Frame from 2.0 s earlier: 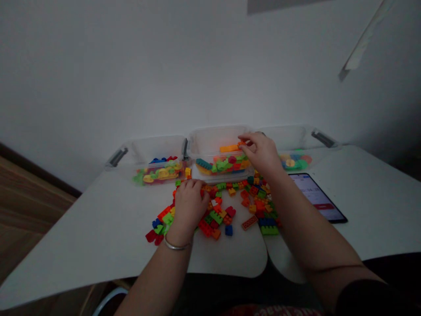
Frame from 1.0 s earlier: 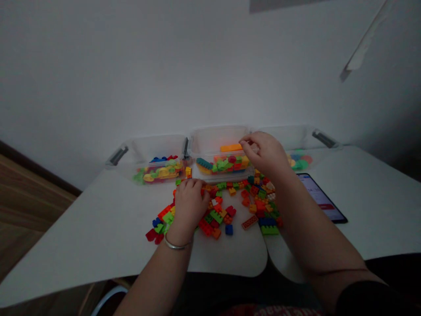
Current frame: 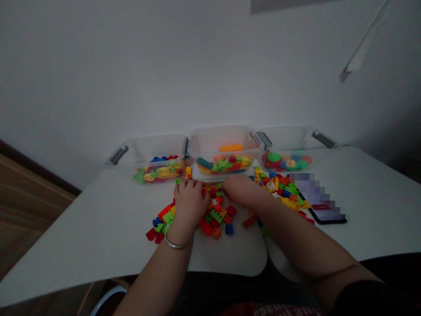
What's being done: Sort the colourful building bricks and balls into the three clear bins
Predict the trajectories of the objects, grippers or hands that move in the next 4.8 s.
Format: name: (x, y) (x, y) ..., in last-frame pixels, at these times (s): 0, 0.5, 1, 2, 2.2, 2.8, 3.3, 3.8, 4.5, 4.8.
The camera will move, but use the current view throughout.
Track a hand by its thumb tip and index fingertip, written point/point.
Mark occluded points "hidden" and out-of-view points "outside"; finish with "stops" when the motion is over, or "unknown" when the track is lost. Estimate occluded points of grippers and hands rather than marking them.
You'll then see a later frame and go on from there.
light green brick: (221, 186) (221, 186) (221, 186) (221, 186) (221, 186) (221, 186) (221, 185) (224, 178) (228, 165) (231, 159)
right hand: (230, 190)/(228, 195) (232, 192)/(227, 195) (250, 145)/(245, 141) (246, 144)/(242, 146) (234, 167)/(234, 172) (226, 184)/(225, 181) (224, 181)/(220, 182) (222, 183)/(219, 184) (222, 187)/(217, 183) (231, 162)/(226, 156)

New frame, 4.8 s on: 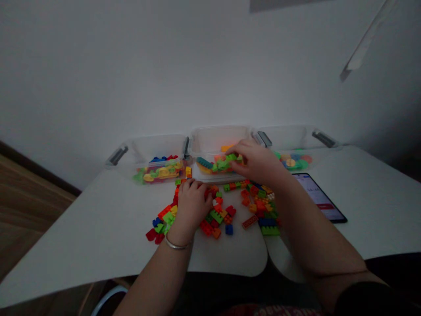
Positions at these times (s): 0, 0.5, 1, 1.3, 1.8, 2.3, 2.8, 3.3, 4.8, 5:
small green brick: (227, 188) (227, 188) (227, 188) (227, 188) (224, 185) (221, 183) (218, 181) (244, 145) hidden hidden
right hand: (231, 161)/(226, 156) (244, 148)/(245, 154) (243, 147)/(243, 145) (239, 152)/(235, 153) (226, 184)/(222, 187) (224, 185)/(220, 189) (222, 183)/(218, 180) (248, 144)/(244, 142) (233, 184)/(231, 186) (230, 184)/(229, 187)

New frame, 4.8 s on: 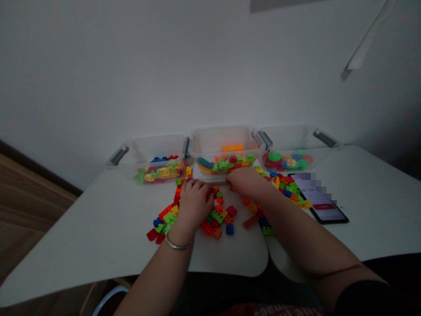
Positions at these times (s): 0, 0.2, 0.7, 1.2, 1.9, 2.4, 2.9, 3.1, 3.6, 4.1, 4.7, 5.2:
small red-orange brick: (232, 187) (232, 181) (232, 160) hidden hidden hidden hidden hidden hidden hidden hidden hidden
small light green brick: (237, 185) (237, 185) (237, 185) (237, 185) (237, 185) (237, 185) (235, 176) (234, 172) (231, 159) hidden hidden hidden
right hand: (233, 184)/(231, 186) (230, 185)/(229, 187) (236, 158)/(230, 159) (241, 148)/(240, 156) (242, 147)/(240, 148) (233, 181)/(231, 180) (235, 181)/(233, 185) (234, 183)/(231, 187) (234, 160)/(229, 158) (235, 154)/(235, 158) (239, 149)/(239, 154) (237, 152)/(235, 154)

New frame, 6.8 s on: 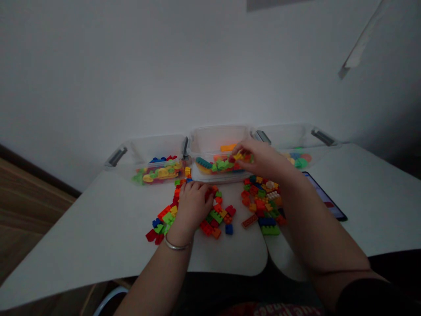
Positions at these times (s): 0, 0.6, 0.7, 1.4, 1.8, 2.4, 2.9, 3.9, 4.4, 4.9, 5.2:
orange brick: (214, 189) (214, 189) (214, 189) (214, 189) (214, 189) (214, 189) (214, 189) (214, 189) (214, 189) (224, 173) (230, 161)
right hand: (239, 160)/(232, 156) (241, 152)/(241, 155) (237, 156)/(241, 155) (227, 174)/(223, 175) (222, 194)/(218, 194) (222, 187)/(220, 189) (225, 186)/(222, 187) (239, 147)/(236, 152) (222, 174)/(217, 175) (218, 188)/(215, 189) (223, 189)/(219, 188)

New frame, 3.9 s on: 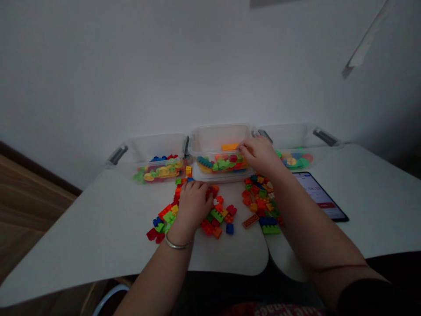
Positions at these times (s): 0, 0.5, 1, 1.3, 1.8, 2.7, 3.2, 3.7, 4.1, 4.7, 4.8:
orange brick: (215, 189) (215, 189) (224, 173) (231, 161) (244, 138) hidden hidden hidden hidden hidden hidden
dark red brick: hidden hidden hidden hidden (214, 193) (214, 193) (214, 193) (219, 189) (224, 185) (252, 137) (251, 141)
right hand: (240, 147)/(237, 151) (222, 174)/(217, 174) (219, 187)/(215, 188) (223, 189)/(220, 187) (243, 142)/(240, 136) (239, 148)/(236, 144) (221, 190)/(213, 194) (223, 187)/(222, 191) (223, 188)/(223, 188) (250, 140)/(248, 138) (248, 144)/(246, 142)

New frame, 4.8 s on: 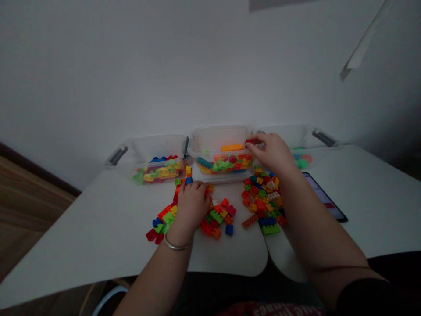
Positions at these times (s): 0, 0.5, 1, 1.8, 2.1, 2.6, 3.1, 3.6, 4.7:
red-orange brick: (225, 203) (225, 203) (225, 203) (225, 202) (227, 196) (229, 187) (224, 191) (233, 157) hidden
right hand: (248, 144)/(246, 143) (245, 148)/(246, 155) (250, 144)/(245, 145) (222, 201)/(224, 197) (228, 194)/(225, 192) (234, 193)/(231, 191) (226, 190)/(219, 190) (234, 159)/(227, 152) (242, 150)/(247, 153)

